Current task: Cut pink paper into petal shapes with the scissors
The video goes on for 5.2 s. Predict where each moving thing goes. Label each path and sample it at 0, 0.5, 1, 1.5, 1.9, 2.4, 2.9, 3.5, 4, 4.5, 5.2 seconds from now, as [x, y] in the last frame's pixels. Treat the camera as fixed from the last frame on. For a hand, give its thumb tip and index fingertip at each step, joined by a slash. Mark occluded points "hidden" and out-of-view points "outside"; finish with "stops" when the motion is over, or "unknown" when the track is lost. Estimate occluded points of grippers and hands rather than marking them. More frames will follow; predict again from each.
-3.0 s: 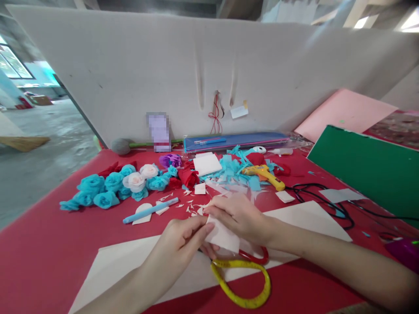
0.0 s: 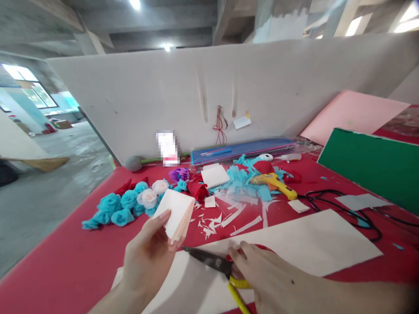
scissors with red and yellow handles: [226, 267] [233, 241] [243, 208] [244, 238] [240, 261] [240, 260] [236, 250] [232, 254] [237, 257] [242, 258] [244, 258]
folded pale pink paper: [175, 215] [172, 192] [179, 196] [163, 194] [175, 198] [178, 199] [191, 218] [196, 215] [195, 214] [198, 215] [203, 219]
left hand: [169, 215]/[163, 230] [169, 196]/[168, 204] [175, 203]/[167, 190] [162, 187]/[163, 190] [167, 187]/[173, 191] [170, 189]/[173, 194] [180, 201]/[172, 213] [197, 214]/[196, 207] [201, 218]/[193, 222] [206, 222]/[200, 227] [211, 228]/[211, 229]

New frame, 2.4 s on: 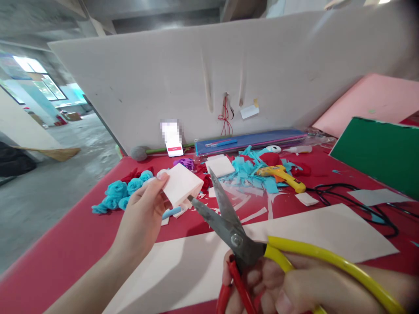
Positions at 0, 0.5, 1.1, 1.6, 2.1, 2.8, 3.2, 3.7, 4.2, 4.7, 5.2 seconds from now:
scissors with red and yellow handles: [245, 249] [240, 238] [237, 242] [242, 244] [248, 246] [249, 245] [251, 243] [255, 223] [262, 190] [285, 196] [283, 191]
folded pale pink paper: [181, 186] [195, 204] [200, 202] [199, 201] [202, 201] [207, 206] [212, 210] [215, 215] [225, 222] [236, 233] [236, 228]
left hand: [173, 175]/[177, 180] [183, 187]/[176, 198] [201, 201]/[200, 194] [205, 205]/[197, 209] [210, 209]/[204, 213] [215, 215]/[215, 216] [218, 219]/[208, 230] [224, 225]/[221, 227] [231, 236]/[237, 228] [228, 247]/[226, 234] [234, 255]/[255, 243]
right hand: outside/[237, 299] [247, 280]/outside [236, 276]/[235, 302] [242, 288]/[220, 295] [241, 266]/[235, 273] [244, 260]/[243, 286] [242, 255]/[242, 274] [244, 237]/[272, 274] [239, 226]/[242, 205] [249, 231]/[260, 212] [250, 225]/[255, 235]

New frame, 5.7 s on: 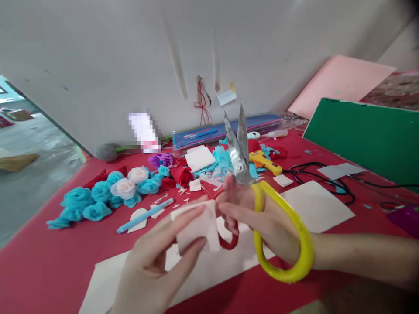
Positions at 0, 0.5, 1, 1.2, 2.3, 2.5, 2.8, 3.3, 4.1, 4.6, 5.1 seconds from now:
scissors with red and yellow handles: [244, 177] [224, 226] [222, 237] [222, 238] [224, 237] [225, 237] [226, 236] [224, 227] stops
folded pale pink paper: [196, 227] [161, 205] [171, 210] [173, 212] [168, 207] [168, 204] [167, 203] [158, 195] [167, 202] [160, 204] [165, 212]
left hand: [201, 235]/[206, 205] [180, 209]/[160, 181] [187, 218]/[168, 187] [188, 219]/[168, 188] [185, 212]/[165, 182] [186, 210]/[170, 187] [183, 210]/[171, 195] [174, 200]/[164, 188] [180, 213]/[175, 193] [173, 215]/[168, 199] [176, 227]/[175, 208]
right hand: [217, 203]/[223, 223] [223, 245]/[214, 246] [223, 262]/[213, 256] [219, 250]/[212, 262] [213, 250]/[220, 255] [211, 245]/[219, 253] [211, 247]/[222, 257] [212, 241]/[219, 251] [211, 235]/[222, 256] unknown

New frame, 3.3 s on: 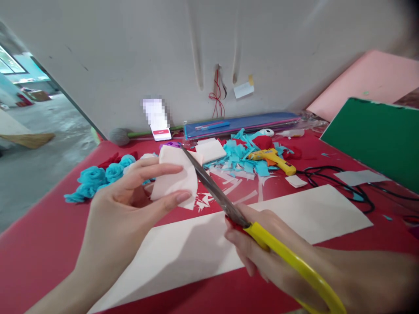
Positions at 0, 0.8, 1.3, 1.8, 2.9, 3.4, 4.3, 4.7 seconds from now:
scissors with red and yellow handles: [238, 218] [238, 218] [238, 218] [237, 219] [245, 182] [266, 166] [276, 159] [263, 177]
folded pale pink paper: [176, 178] [184, 186] [177, 187] [181, 196] [195, 214] [223, 220] [214, 219] [217, 217]
left hand: [191, 185]/[181, 171] [197, 199]/[193, 178] [189, 199]/[184, 183] [191, 211]/[191, 193] [204, 221]/[207, 200] [213, 216]/[218, 191] [219, 220]/[208, 187] [215, 222]/[211, 195]

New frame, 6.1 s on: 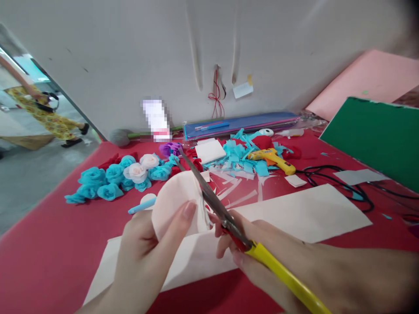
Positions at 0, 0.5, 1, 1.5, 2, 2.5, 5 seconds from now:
scissors with red and yellow handles: [237, 235] [235, 233] [255, 194] [259, 192] [246, 188] [224, 233] [228, 233]
folded pale pink paper: [180, 206] [168, 197] [192, 209] [198, 208] [177, 195] [153, 181] [169, 193]
left hand: [189, 208]/[178, 250] [178, 206]/[169, 245] [201, 210]/[210, 247] [206, 209]/[215, 244] unknown
right hand: [232, 270]/[223, 247] [238, 265]/[228, 251] [225, 233]/[222, 219] [217, 230]/[232, 208] [224, 203]/[219, 210] [229, 257]/[214, 250] [219, 240]/[223, 251]

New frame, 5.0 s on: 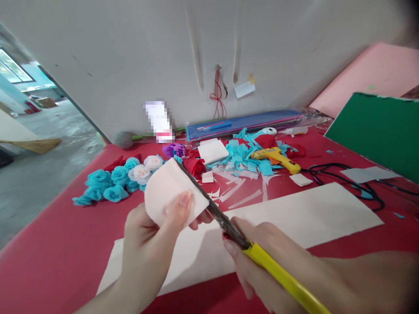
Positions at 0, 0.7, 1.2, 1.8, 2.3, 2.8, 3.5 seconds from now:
scissors with red and yellow handles: [234, 234] [234, 236] [234, 236] [236, 221] [255, 170] [268, 169] [279, 163]
folded pale pink paper: [175, 194] [171, 195] [184, 204] [185, 204] [210, 217] [218, 221] [226, 224]
left hand: [189, 195]/[195, 224] [191, 193]/[192, 226] [196, 200]/[201, 240] [198, 208]/[205, 238] [223, 220]/[224, 254] [232, 227]/[244, 244] [238, 232]/[221, 191]
right hand: [226, 240]/[229, 251] [244, 268]/[226, 249] [240, 266]/[219, 244] [221, 227]/[219, 246] [222, 216]/[228, 227] [234, 212]/[245, 227] [240, 196]/[241, 206]

